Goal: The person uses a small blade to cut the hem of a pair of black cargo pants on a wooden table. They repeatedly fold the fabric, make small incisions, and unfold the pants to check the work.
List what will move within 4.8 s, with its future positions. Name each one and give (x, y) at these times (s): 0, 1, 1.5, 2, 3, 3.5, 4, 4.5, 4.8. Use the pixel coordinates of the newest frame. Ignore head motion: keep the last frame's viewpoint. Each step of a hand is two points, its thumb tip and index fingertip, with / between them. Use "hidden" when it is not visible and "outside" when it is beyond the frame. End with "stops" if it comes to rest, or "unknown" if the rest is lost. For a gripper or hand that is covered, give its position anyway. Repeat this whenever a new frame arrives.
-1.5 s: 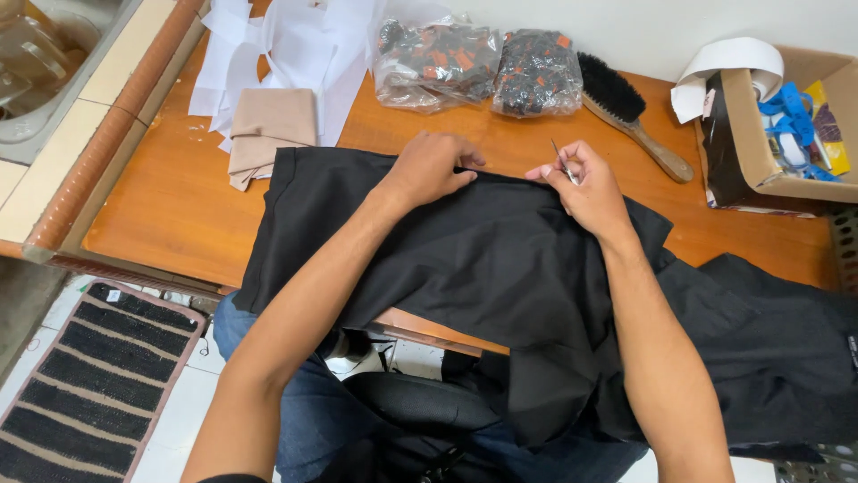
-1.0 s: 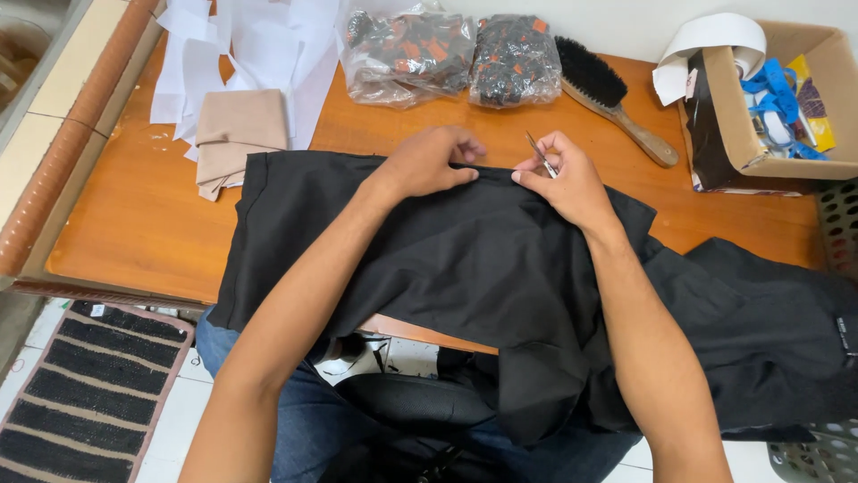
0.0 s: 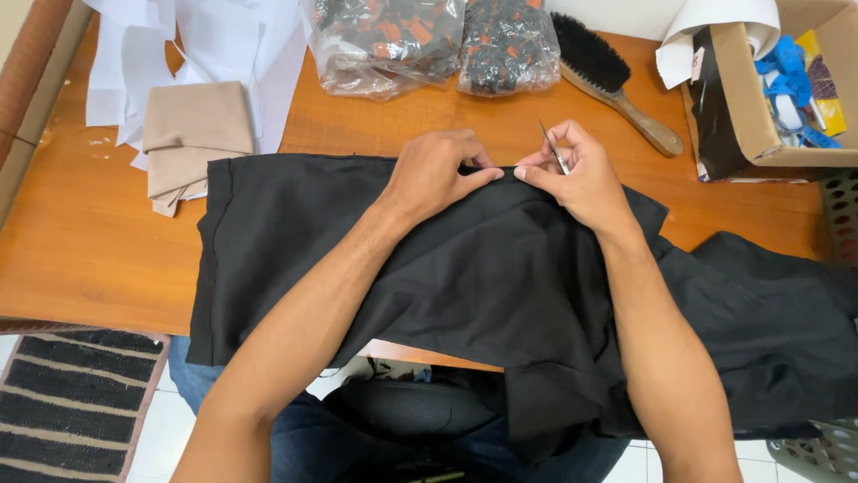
black cargo pants: (489, 282) (505, 265) (475, 277) (477, 297) (422, 282) (473, 264) (437, 295) (450, 302) (504, 256)
small metal thread snips: (555, 152) (652, 203) (661, 186) (649, 191) (626, 195) (695, 163) (375, 165) (389, 148) (497, 75)
left hand: (496, 171)/(491, 171) (381, 70)/(372, 81) (352, 136)/(344, 107) (521, 279)/(530, 242) (84, 334)/(28, 312) (113, 374)/(75, 333) (144, 224)/(118, 215) (257, 170)/(247, 162) (358, 68)/(346, 69)
right hand: (519, 173)/(544, 153) (621, 241)/(647, 219) (636, 229)/(650, 195) (626, 231)/(637, 203) (618, 231)/(636, 205) (679, 196)/(707, 193) (347, 189)/(367, 170) (343, 186)/(377, 164) (437, 110)/(486, 85)

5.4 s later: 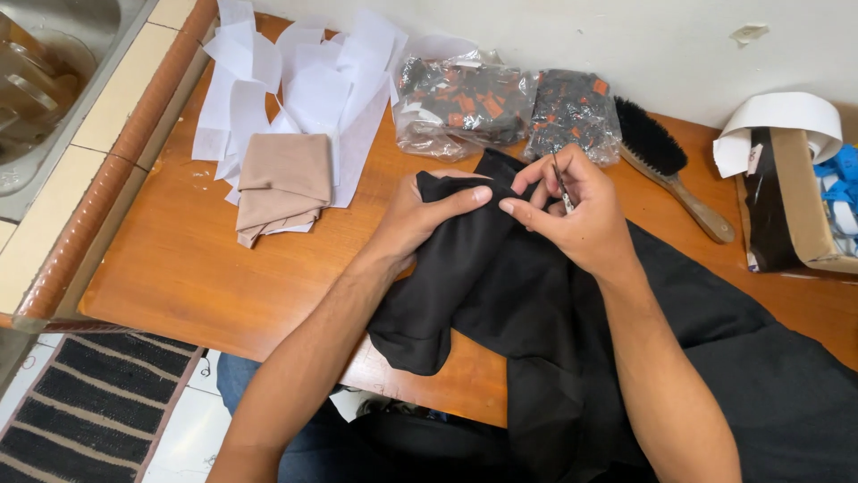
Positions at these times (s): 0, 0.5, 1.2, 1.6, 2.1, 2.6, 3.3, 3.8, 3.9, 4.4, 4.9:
black cargo pants: (556, 315) (554, 310) (550, 321) (554, 319) (553, 320) (552, 321) (552, 321) (552, 319) (552, 319) (554, 318) (600, 321)
small metal thread snips: (562, 188) (551, 191) (539, 195) (547, 189) (550, 208) (548, 209) (548, 208) (548, 206) (548, 207) (565, 193) (603, 183)
left hand: (495, 191)/(490, 187) (495, 191)/(503, 192) (498, 201)/(494, 194) (501, 201)/(505, 196) (502, 212)/(512, 208) (503, 212)/(508, 206) (502, 209)/(510, 204) (502, 209)/(510, 205) (502, 209)/(510, 205) (500, 211)/(508, 205) (450, 163)/(433, 178)
right hand: (508, 201)/(551, 194) (559, 171)/(540, 173) (496, 205)/(510, 196) (530, 195)/(530, 167) (518, 221)/(521, 192) (518, 221)/(521, 196) (515, 216)/(518, 191) (516, 216)/(518, 192) (517, 216)/(519, 191) (532, 198)/(537, 176) (574, 190)/(575, 165)

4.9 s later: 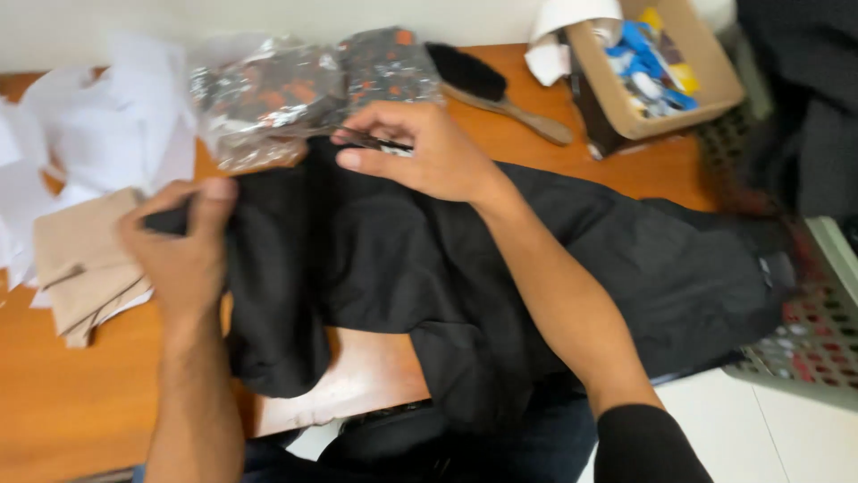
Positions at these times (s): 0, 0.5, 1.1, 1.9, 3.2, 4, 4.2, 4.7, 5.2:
black cargo pants: (456, 268) (453, 272) (451, 276) (446, 269) (451, 280) (419, 304) (395, 298) (413, 330) (402, 328)
small metal thread snips: (369, 141) (511, 146) (498, 164) (556, 140) (582, 164) stops
right hand: (341, 160)/(336, 134) (509, 160)/(509, 143) (510, 182)/(506, 160) (556, 151)/(552, 136) (766, 269)/(794, 257) (590, 329)/(609, 332) (575, 343)/(571, 337) (641, 369)/(703, 307) (641, 329)/(642, 339)

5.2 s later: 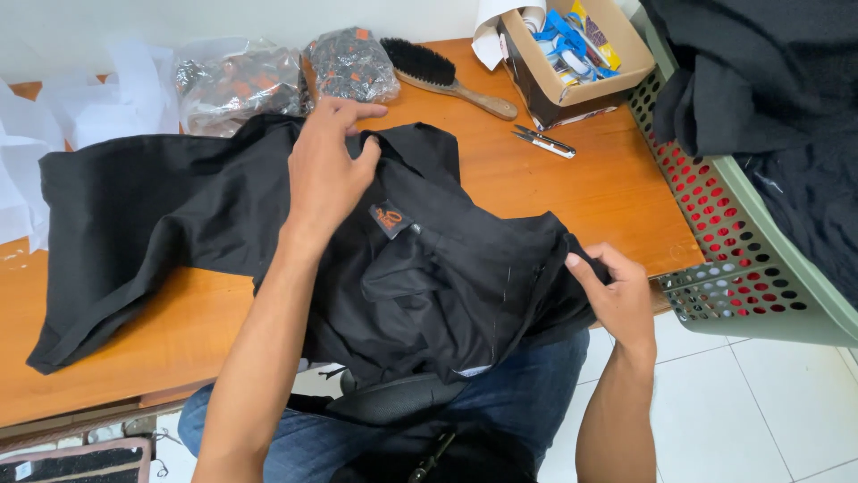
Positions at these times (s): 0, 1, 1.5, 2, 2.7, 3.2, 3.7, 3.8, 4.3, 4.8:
black cargo pants: (355, 248) (385, 239) (376, 232) (374, 238) (364, 247) (361, 222) (356, 234) (385, 232) (407, 233) (392, 232)
left hand: (367, 142)/(388, 116) (137, 239)/(32, 201) outside outside outside unknown
right hand: (568, 257)/(569, 265) (643, 251)/(674, 247) (530, 191)/(533, 176) (465, 229)/(464, 198) (432, 170)/(447, 157) (474, 111)/(522, 123) (475, 102)/(510, 118) (455, 116)/(478, 123) (492, 141)/(500, 141) (517, 151)/(531, 153)

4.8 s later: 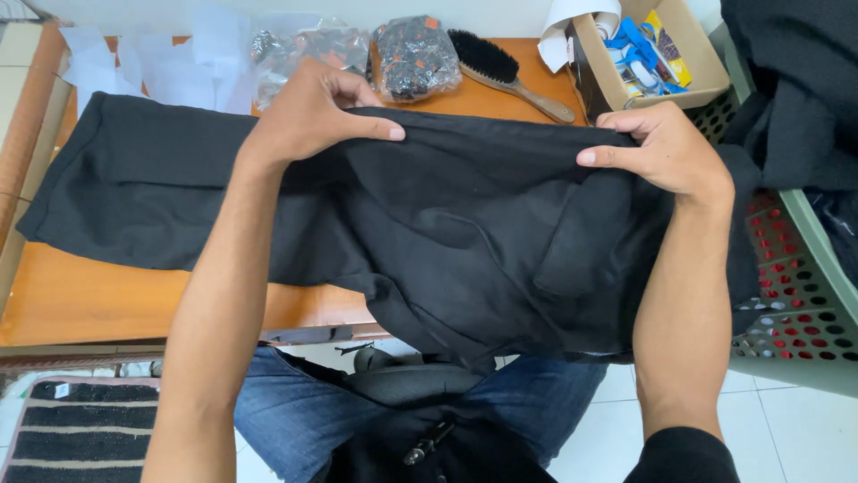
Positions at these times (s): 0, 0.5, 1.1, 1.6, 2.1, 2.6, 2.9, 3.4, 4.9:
black cargo pants: (442, 221) (442, 223) (459, 217) (478, 235) (482, 232) (471, 233) (446, 243) (444, 242) (445, 214)
left hand: (402, 133)/(385, 133) (262, 163)/(232, 158) (7, 123)/outside (66, 176)/(56, 191) (291, 261)/(286, 228) (320, 237)/(316, 229) (330, 225)/(324, 212) (299, 215)/(289, 200) (130, 114)/(118, 126)
right hand: (580, 158)/(594, 162) (618, 134)/(618, 116) unknown

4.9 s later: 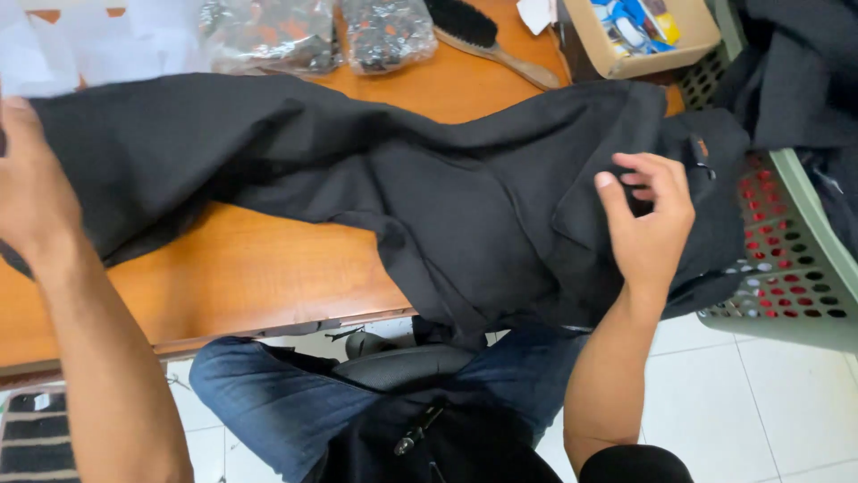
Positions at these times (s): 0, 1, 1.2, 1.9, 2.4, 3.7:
black cargo pants: (429, 195) (465, 227) (460, 241) (409, 230) (441, 250) (408, 214)
left hand: (58, 102)/(47, 117) (480, 165)/(493, 125) (442, 205)/(451, 143) (383, 150)/(397, 143) (537, 201)/(549, 129) (297, 139)/(294, 110)
right hand: (603, 179)/(614, 165) (651, 182)/(673, 178) (685, 183)/(719, 181) (600, 172)/(592, 141) (588, 167)/(581, 137) (535, 95)/(561, 102)

